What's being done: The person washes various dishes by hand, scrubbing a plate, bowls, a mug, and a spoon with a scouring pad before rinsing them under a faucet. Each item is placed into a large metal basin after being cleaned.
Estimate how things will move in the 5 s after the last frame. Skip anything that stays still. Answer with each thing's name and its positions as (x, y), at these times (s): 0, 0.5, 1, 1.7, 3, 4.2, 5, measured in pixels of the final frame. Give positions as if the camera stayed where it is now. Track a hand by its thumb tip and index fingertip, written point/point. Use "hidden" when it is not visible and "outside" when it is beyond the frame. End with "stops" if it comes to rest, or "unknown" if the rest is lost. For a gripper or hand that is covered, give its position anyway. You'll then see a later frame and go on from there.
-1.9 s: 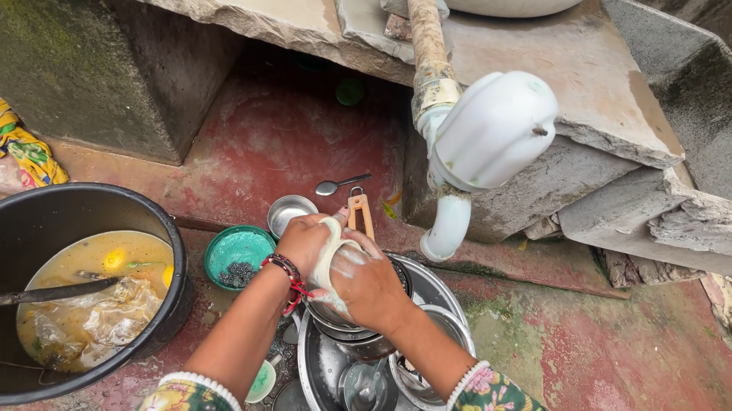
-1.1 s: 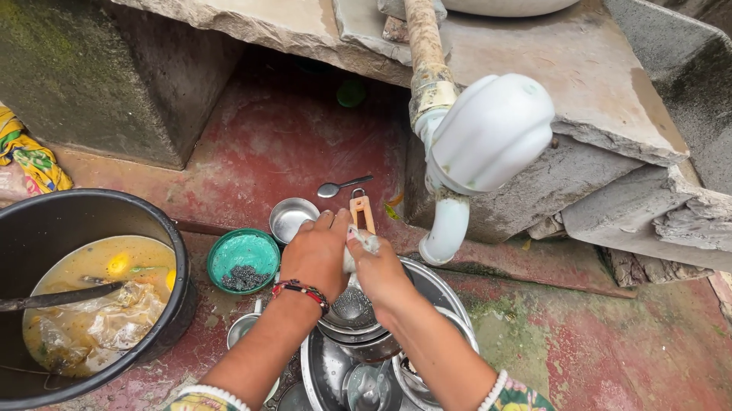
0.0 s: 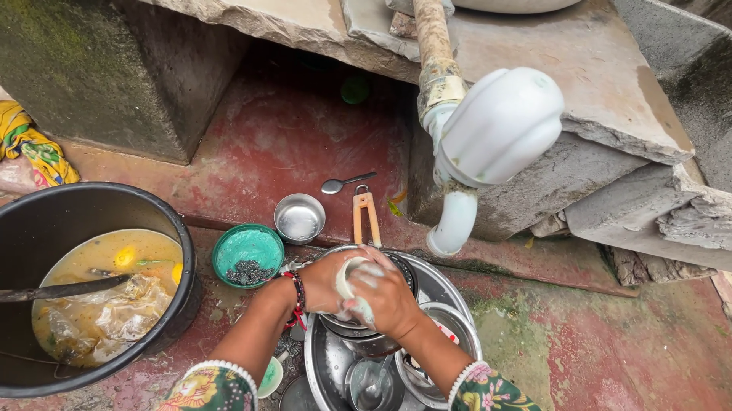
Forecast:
cream ceramic mug: (352, 280) (359, 295) (365, 280) stops
small steel bowl: (299, 218) (299, 218) (292, 211) (369, 225) (369, 243) (358, 256) (356, 276)
green scouring pad: hidden hidden (370, 252) hidden (377, 223) (363, 265) hidden
left hand: (352, 322)/(378, 275) (337, 249)/(349, 237) (287, 237)/(289, 238) (367, 234)/(368, 216) (359, 199)/(363, 213) (359, 236)/(373, 230) (339, 241)/(369, 257)
right hand: (345, 308)/(345, 292) (355, 264)/(368, 270) (353, 254)/(364, 244) (417, 177)/(394, 197) (394, 217)/(378, 198) (354, 283)/(352, 265) (345, 296)/(340, 274)

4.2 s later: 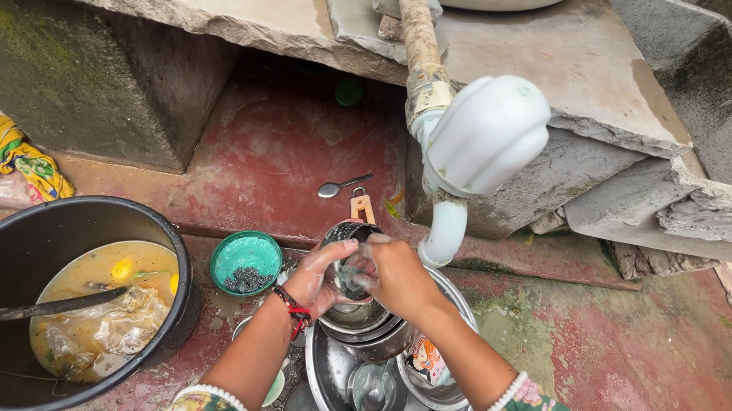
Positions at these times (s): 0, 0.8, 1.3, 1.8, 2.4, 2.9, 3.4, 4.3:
small steel bowl: (350, 260) (350, 280) (338, 289) (343, 293) (340, 304) stops
green scouring pad: (356, 269) hidden hidden hidden (382, 308) (387, 259) (387, 252) (387, 239)
small steel spoon: (341, 185) (341, 185) (341, 185) (341, 185) (341, 185) (341, 185) (362, 192) (395, 202)
left hand: (350, 240)/(365, 233) (330, 245)/(362, 261) (343, 255)/(354, 266) (337, 253)/(343, 254) (323, 266)/(327, 262) (336, 219)/(333, 207) (370, 207)/(369, 190) (382, 206)/(389, 198)
right hand: (347, 288)/(344, 270) (337, 302)/(333, 279) (328, 324)/(337, 300) (357, 253)/(335, 255) (347, 265)/(358, 285) (409, 236)/(394, 245) (398, 236)/(369, 237) (392, 254)/(391, 224)

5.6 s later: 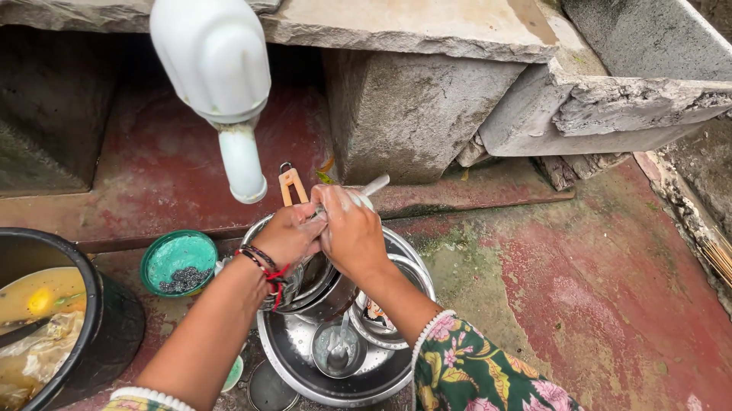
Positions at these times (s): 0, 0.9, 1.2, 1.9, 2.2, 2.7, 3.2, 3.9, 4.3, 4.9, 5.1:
green scouring pad: (324, 212) (373, 222) (383, 224) (214, 246) (195, 258) (166, 276) stops
small steel spoon: (357, 196) (317, 253) (299, 233) hidden hidden hidden hidden hidden hidden hidden hidden
white plastic faucet knob: (213, 55) (213, 55) (213, 55) (213, 55) (213, 55) (213, 55) (234, 22) (222, 18) (224, 24) (277, 43) (252, 42)
left hand: (325, 211)/(337, 203) (293, 247)/(289, 255) (262, 238)/(257, 238) (206, 232)/(210, 231) (153, 249)/(157, 250) (239, 182)/(254, 183) (276, 67)/(305, 58) (262, 105)/(287, 108) (255, 160)/(284, 151) (278, 183)/(297, 176) (279, 187)/(294, 182)
right hand: (326, 217)/(321, 195) (335, 230)/(339, 234) (389, 208)/(376, 214) (252, 240)/(258, 197) (287, 185)/(284, 168) (309, 92)/(285, 42) outside (167, 17)/outside (165, 53)/(182, 8) (193, 64)/(223, 23) (170, 93)/(197, 21)

